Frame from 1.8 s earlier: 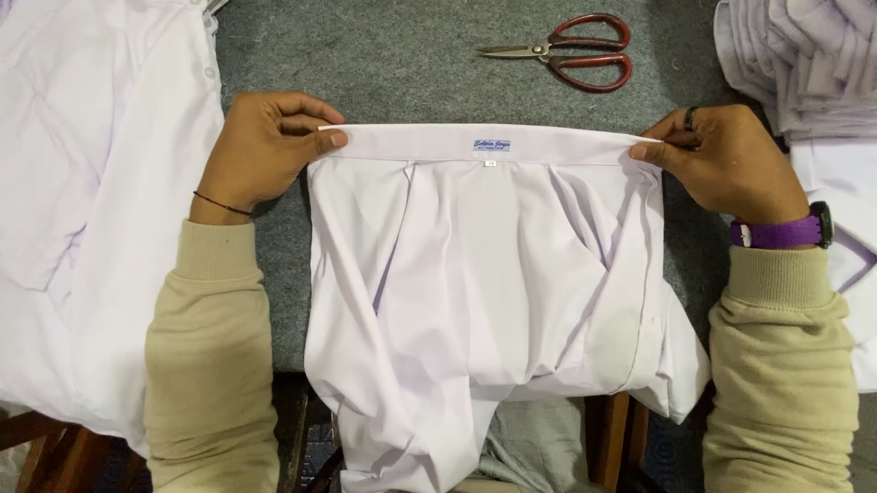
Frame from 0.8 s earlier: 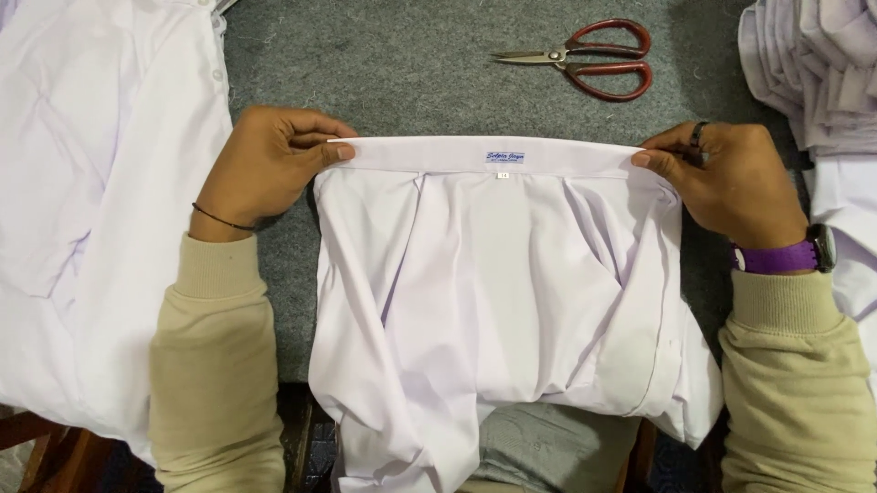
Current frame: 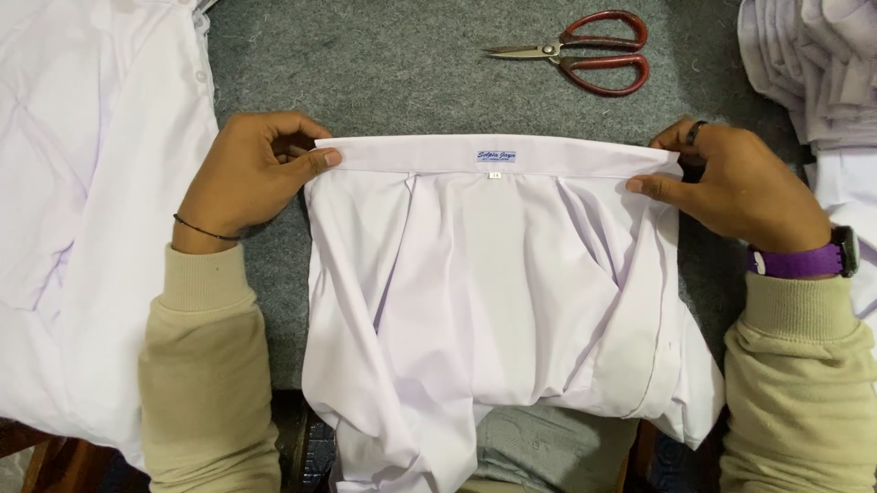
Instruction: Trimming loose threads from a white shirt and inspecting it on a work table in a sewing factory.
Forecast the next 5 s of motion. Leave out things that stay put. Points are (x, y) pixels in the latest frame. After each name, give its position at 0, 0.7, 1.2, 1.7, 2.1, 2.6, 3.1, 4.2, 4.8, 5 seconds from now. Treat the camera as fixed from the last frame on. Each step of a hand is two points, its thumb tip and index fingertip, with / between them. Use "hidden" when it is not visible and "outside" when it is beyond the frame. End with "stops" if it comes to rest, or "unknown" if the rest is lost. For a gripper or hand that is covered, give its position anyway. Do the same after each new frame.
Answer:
left hand: (339, 155)/(334, 152) (331, 142)/(334, 141) (369, 149)/(365, 139) (430, 171)/(415, 146) (455, 167)/(448, 140) (438, 161)/(440, 133) (425, 147)/(398, 153) (392, 166)/(369, 140) (414, 180)/(410, 143) (464, 215)/(437, 161)
right hand: (632, 189)/(644, 166) (649, 159)/(654, 177) (623, 160)/(629, 140) (577, 170)/(591, 144) (550, 165)/(553, 134) (556, 169)/(565, 153) (557, 167)/(566, 151) (598, 182)/(620, 140) (570, 209)/(585, 183) (551, 243)/(553, 197)

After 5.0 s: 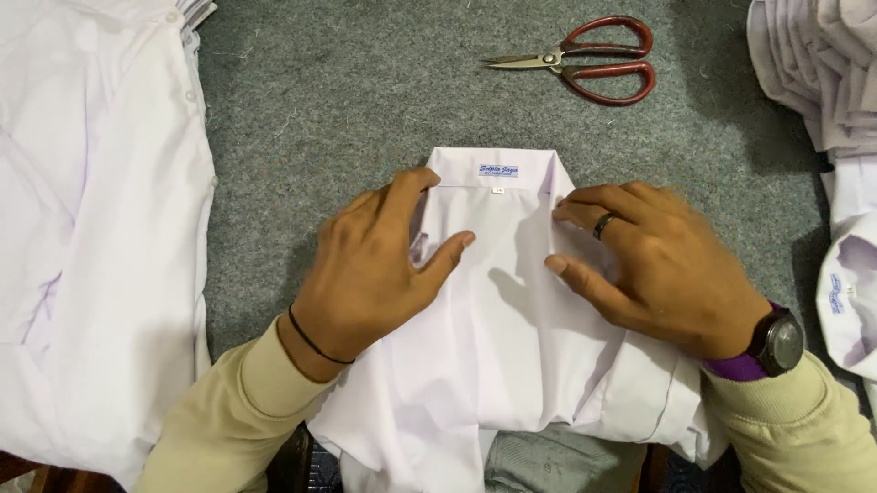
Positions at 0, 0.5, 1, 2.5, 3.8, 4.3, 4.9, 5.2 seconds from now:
left hand: (463, 238)/(433, 182) (466, 244)/(464, 207) (475, 248)/(448, 170) (455, 185)/(468, 178) (441, 189)/(463, 165) (427, 200)/(462, 162) (449, 231)/(465, 201) (458, 229)/(464, 220)
right hand: (556, 266)/(556, 216) (547, 250)/(542, 190) (534, 244)/(553, 173) (610, 187)/(603, 192) (614, 188)/(594, 203) (612, 184)/(596, 191) (586, 214)/(567, 187) (584, 209)/(575, 193)

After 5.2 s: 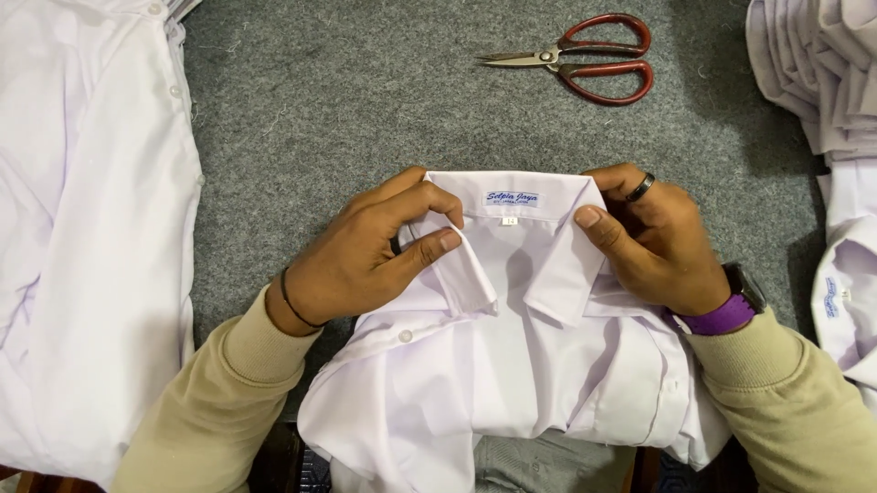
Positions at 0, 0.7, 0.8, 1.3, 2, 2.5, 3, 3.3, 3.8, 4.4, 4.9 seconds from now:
white collared shirt: (497, 330) (492, 315) (493, 313) (493, 313) (493, 315) (493, 318) (491, 319) (495, 319) (492, 325) stops
left hand: (453, 236)/(459, 226) (441, 205)/(444, 164) (431, 206)/(447, 175) (440, 236)/(452, 213) (444, 259)/(452, 246) (459, 266)/(467, 254) (373, 208)/(363, 200) (336, 179)/(360, 147) (407, 203)/(386, 181) (371, 178)/(387, 177) (417, 193)/(429, 209)
right hand: (581, 214)/(573, 197) (604, 193)/(593, 186) (604, 195)/(592, 193) (632, 213)/(618, 233) (554, 288)/(537, 258) (554, 258)/(540, 242) (620, 199)/(621, 193) (646, 181)/(630, 153) (571, 200)/(586, 162) (590, 193)/(599, 180) (572, 199)/(564, 206)

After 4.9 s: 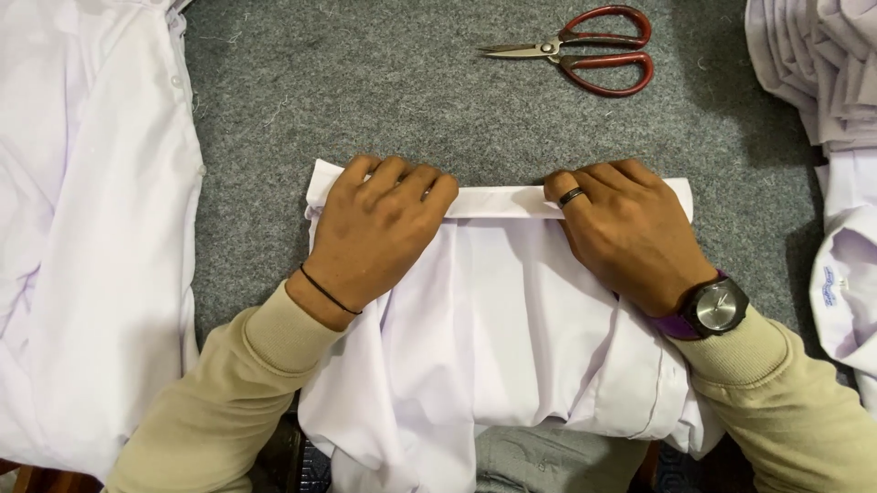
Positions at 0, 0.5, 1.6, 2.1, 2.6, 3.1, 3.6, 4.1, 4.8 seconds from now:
left hand: (418, 180)/(430, 197) (422, 185)/(442, 166) (492, 184)/(496, 190) (461, 169)/(440, 178) (416, 161)/(374, 168) (376, 173)/(381, 148) (352, 144)/(337, 150) (354, 161)/(349, 150) (343, 144)/(354, 161)
right hand: (572, 187)/(563, 195) (583, 195)/(554, 179) (509, 227)/(509, 186) (554, 179)/(568, 189) (589, 164)/(624, 168) (618, 184)/(631, 161) (651, 144)/(679, 141) (635, 160)/(658, 152) (634, 157)/(653, 152)

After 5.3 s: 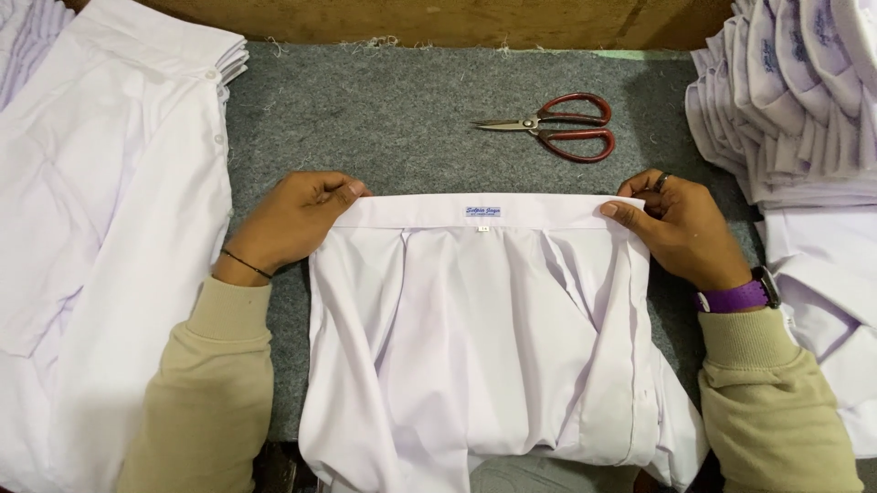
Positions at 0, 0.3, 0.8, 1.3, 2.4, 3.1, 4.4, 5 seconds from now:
left hand: (360, 187)/(373, 202) (366, 190)/(377, 203) (366, 188)/(375, 201) (366, 189)/(377, 200) (366, 198)/(374, 197) (364, 198)/(372, 194) (345, 199)/(356, 187) (344, 188)/(344, 184)

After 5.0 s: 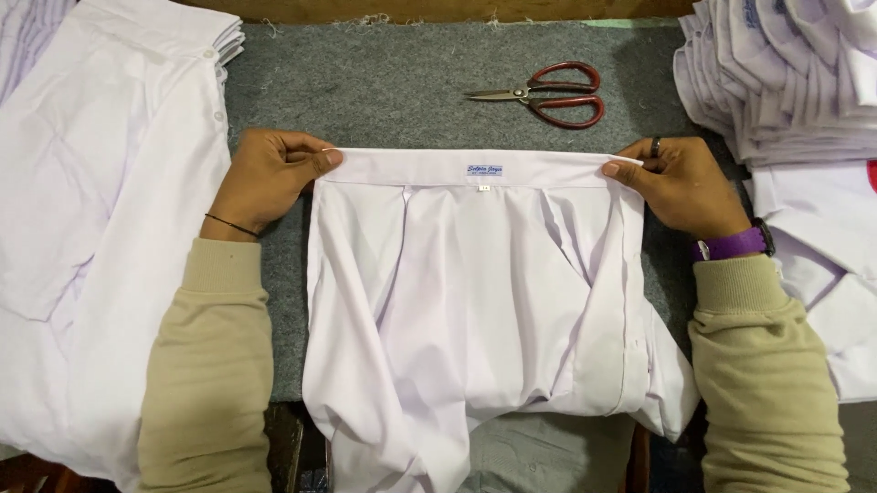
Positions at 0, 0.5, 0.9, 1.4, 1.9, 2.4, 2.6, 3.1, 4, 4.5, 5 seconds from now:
white collared shirt: (480, 301) (481, 312) (482, 317) (487, 380) (477, 376) (478, 366) (481, 388) (483, 375) (488, 367) (481, 345) (481, 348)
left hand: (341, 157)/(341, 154) (346, 163)/(344, 167) (323, 185)/(317, 167) (296, 275)/(295, 267) (352, 287)/(347, 294) (347, 317)/(353, 303) (482, 370)/(493, 318) (437, 355)/(392, 303) (316, 285)/(323, 272) (322, 262)/(319, 256) (320, 263)/(318, 251)
right hand: (604, 168)/(608, 175) (612, 167)/(610, 172) (632, 196)/(631, 182) (687, 253)/(678, 247) (620, 290)/(606, 284) (615, 312)/(604, 283) (530, 345)/(513, 303) (566, 336)/(577, 294) (655, 257)/(661, 257) (645, 244)/(646, 241) (641, 249)/(644, 244)

